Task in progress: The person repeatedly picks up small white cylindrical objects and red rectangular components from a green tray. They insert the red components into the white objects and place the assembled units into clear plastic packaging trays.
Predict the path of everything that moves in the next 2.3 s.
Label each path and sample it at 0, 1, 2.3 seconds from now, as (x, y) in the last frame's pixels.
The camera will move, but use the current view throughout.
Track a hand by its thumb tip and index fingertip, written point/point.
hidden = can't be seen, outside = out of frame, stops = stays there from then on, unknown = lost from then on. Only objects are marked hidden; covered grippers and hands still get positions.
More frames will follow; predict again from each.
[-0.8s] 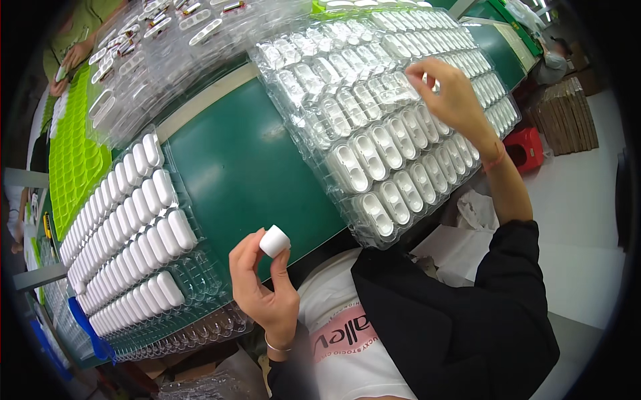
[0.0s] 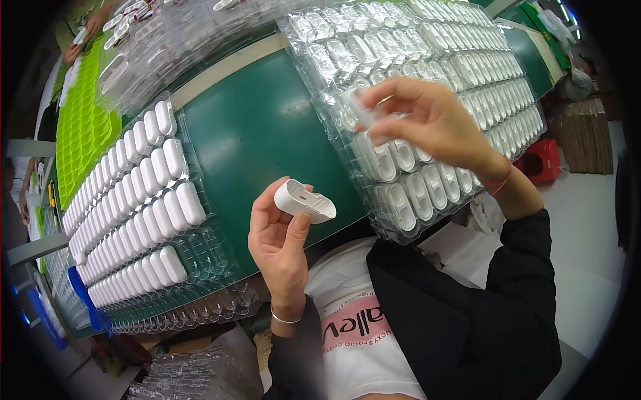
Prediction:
white earbud case lid: (365, 112) (318, 174) (317, 173)
right hand: (377, 130)/(363, 110) (335, 191)/(314, 174) (332, 185)/(324, 178)

